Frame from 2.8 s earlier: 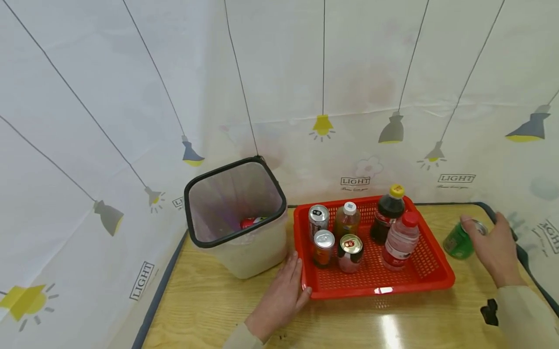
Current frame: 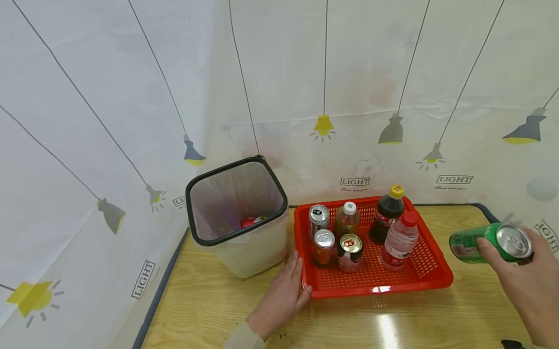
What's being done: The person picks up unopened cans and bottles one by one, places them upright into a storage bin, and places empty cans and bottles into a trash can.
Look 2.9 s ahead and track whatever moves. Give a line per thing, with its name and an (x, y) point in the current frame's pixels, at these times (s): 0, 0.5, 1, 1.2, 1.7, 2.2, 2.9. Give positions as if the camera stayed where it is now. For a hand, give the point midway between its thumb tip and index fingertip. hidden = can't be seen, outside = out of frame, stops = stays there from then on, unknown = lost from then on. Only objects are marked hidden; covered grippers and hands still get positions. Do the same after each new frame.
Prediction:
green soda can: (489, 244) (472, 246) (399, 254) (372, 257) (339, 264) (332, 268) (328, 270)
right hand: (487, 231) (467, 233) (394, 244) (366, 248) (331, 256) (323, 260) (323, 263)

